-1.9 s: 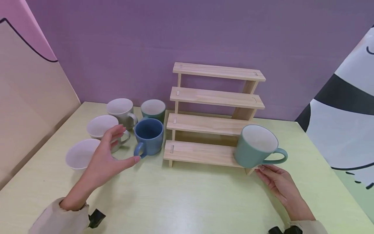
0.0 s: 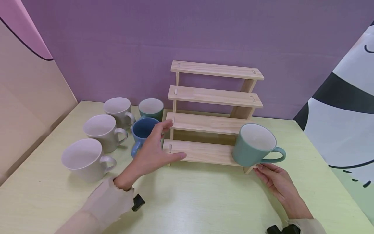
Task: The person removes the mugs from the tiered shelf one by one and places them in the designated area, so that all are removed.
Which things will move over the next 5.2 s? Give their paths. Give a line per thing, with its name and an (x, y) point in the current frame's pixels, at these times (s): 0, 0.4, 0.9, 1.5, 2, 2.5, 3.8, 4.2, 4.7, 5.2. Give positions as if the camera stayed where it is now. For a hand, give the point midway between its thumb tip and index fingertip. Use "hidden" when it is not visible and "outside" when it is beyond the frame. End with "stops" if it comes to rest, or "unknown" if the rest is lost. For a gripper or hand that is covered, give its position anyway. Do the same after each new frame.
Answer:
left hand: (185, 137) (194, 135) (203, 133) (215, 132) (226, 133) (234, 136) (252, 137) (256, 139) (259, 138) (261, 138)

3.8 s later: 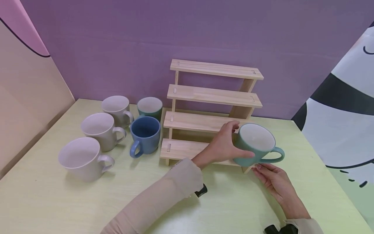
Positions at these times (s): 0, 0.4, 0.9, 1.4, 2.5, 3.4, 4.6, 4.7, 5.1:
large teal mug with white interior: (254, 144) (254, 144) (254, 144) (255, 144) (250, 147) (238, 149) (214, 155) (212, 155) (201, 154)
left hand: (251, 137) (255, 139) (258, 138) (260, 138) (259, 141) (244, 142) (220, 149) (217, 149) (208, 149)

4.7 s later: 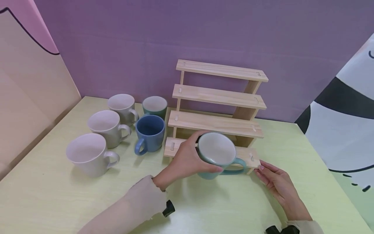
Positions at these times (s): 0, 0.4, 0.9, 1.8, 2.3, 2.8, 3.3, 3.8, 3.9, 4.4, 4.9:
large teal mug with white interior: (215, 155) (205, 154) (192, 155) (168, 157) (155, 160) (148, 162) (146, 163) (144, 162) (143, 162) (143, 162) hidden
left hand: (221, 149) (212, 148) (198, 149) (174, 151) (163, 154) (155, 157) (153, 158) stops

